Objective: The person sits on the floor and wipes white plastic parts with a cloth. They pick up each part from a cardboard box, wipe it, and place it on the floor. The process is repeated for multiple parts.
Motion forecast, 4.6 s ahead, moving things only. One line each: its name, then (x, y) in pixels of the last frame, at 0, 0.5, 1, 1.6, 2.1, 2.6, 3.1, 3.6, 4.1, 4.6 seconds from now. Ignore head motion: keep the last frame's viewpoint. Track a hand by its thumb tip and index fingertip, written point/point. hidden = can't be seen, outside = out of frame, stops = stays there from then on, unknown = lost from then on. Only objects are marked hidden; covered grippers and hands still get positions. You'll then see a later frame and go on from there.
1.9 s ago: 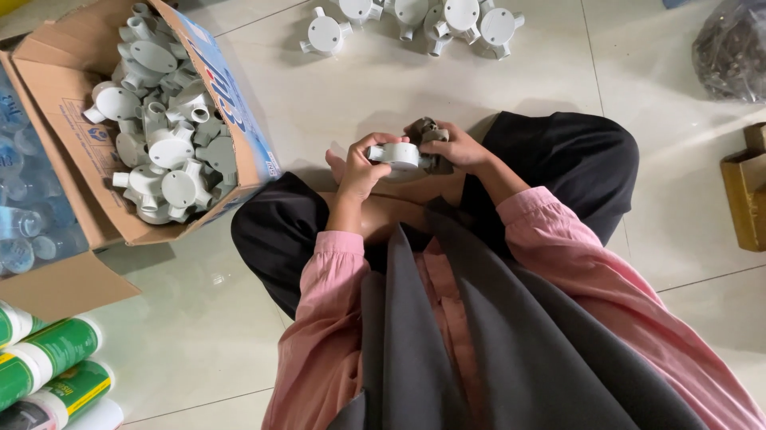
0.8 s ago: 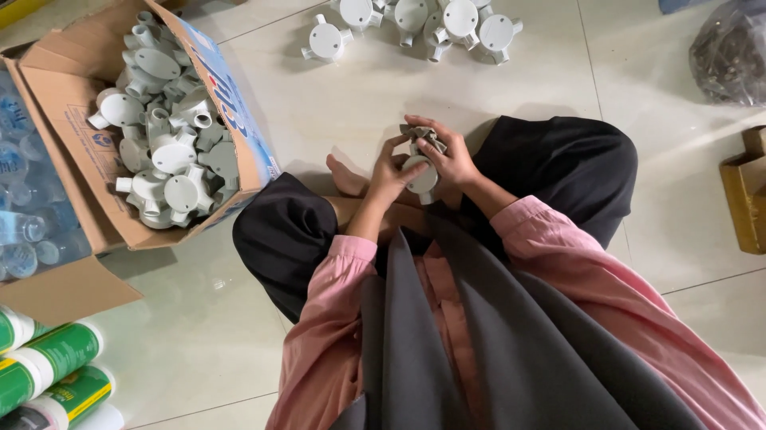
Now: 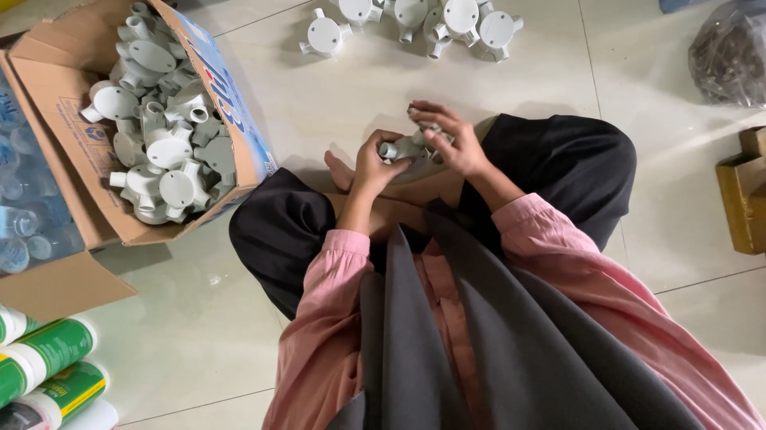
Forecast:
white round plastic junction box: (405, 149) (404, 149) (398, 150) (398, 141) (412, 152) (409, 145) (386, 134) (397, 147) (391, 142) (388, 138)
dark olive wiping cloth: (431, 131) (443, 124) (426, 143) (453, 121) (447, 121) (448, 127) (418, 146) (417, 147) (445, 120) (401, 144)
left hand: (410, 161)/(401, 138) (413, 158)/(407, 139) (404, 149)/(384, 116) (405, 152)/(389, 126) (416, 161)/(413, 142) (412, 149)/(396, 129) (387, 140)/(365, 132) (410, 150)/(394, 133) (382, 136)/(370, 131) (364, 126)/(380, 114)
right hand: (422, 131)/(410, 116) (435, 117)/(430, 109) (412, 142)/(414, 131) (445, 104)/(433, 97) (436, 118)/(435, 111) (448, 98)/(436, 109) (408, 155)/(404, 131) (413, 151)/(401, 131) (453, 110)/(450, 103) (408, 151)/(387, 127)

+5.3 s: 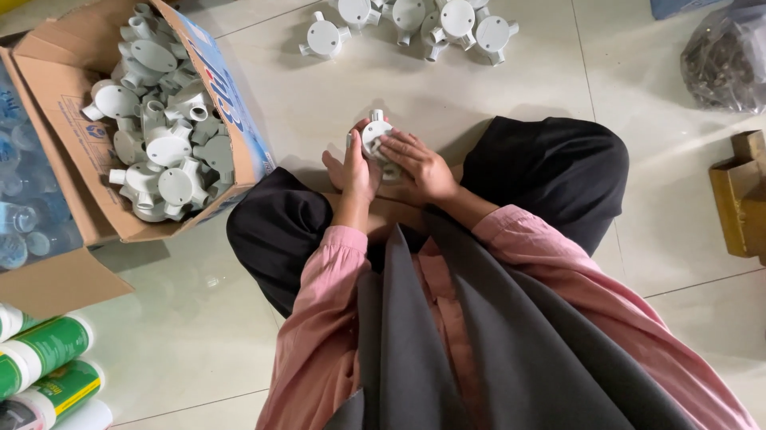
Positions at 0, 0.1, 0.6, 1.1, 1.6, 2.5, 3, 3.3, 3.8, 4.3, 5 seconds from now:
white round plastic junction box: (377, 137) (382, 143) (380, 137) (390, 134) (380, 129) (385, 141) (289, 113) (191, 121) (158, 90) stops
dark olive wiping cloth: (385, 153) (401, 141) (393, 169) (414, 154) (392, 153) (392, 154) (394, 160) (340, 156) (257, 146) (428, 136) (428, 113)
left hand: (359, 128)/(342, 136) (359, 131)/(369, 121) (372, 136)/(374, 125) (374, 131)/(372, 115) (362, 123)/(380, 117) (373, 124)/(380, 131) (231, 136)/(267, 115) (168, 137)/(126, 145) (176, 134)/(129, 126) (220, 150)/(178, 148) (356, 97)/(337, 56)
right hand: (402, 166)/(379, 147) (407, 149)/(394, 131) (400, 162)/(377, 152) (415, 126)/(411, 129) (397, 156)/(382, 133) (400, 154)/(384, 131) (396, 145)/(394, 135) (346, 139)/(339, 141) (257, 128)/(256, 111) (436, 122)/(428, 106) (435, 103)/(438, 91)

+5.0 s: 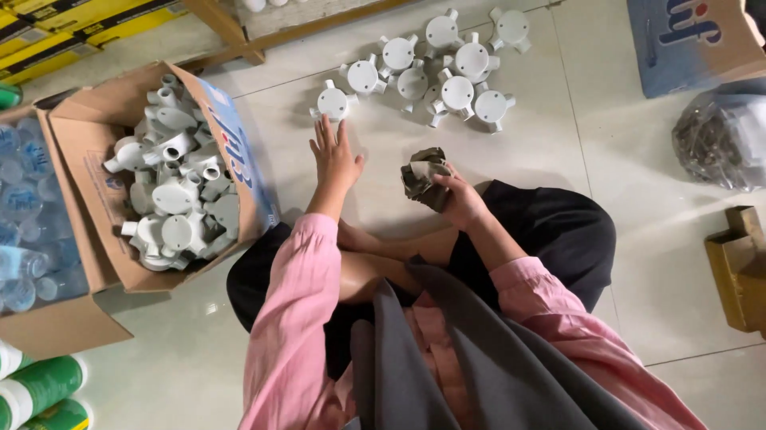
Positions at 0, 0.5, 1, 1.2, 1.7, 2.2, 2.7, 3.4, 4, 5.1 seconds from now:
white round plastic junction box: (332, 104) (352, 118) (400, 195) (403, 211) (391, 211) (387, 207) (391, 209) (390, 213) (381, 209) (382, 199)
dark olive wiping cloth: (425, 178) (432, 168) (437, 171) (419, 195) (418, 206) (416, 194) (427, 191) (411, 199) (414, 214) (403, 202)
left hand: (358, 157)/(341, 122) (354, 135)/(354, 109) (412, 211)/(399, 173) (419, 228)/(399, 189) (401, 223)/(394, 190) (394, 218)/(386, 188) (407, 220)/(388, 187) (385, 199)/(405, 202) (370, 194)/(387, 207) (369, 191)/(383, 193)
right hand: (431, 170)/(435, 157) (467, 143)/(436, 144) (456, 160)/(438, 149) (430, 191)/(415, 178) (417, 212)/(409, 190) (425, 205)/(411, 187) (427, 200)/(416, 182) (416, 207)/(403, 195) (412, 214)/(404, 198) (419, 206)/(403, 190)

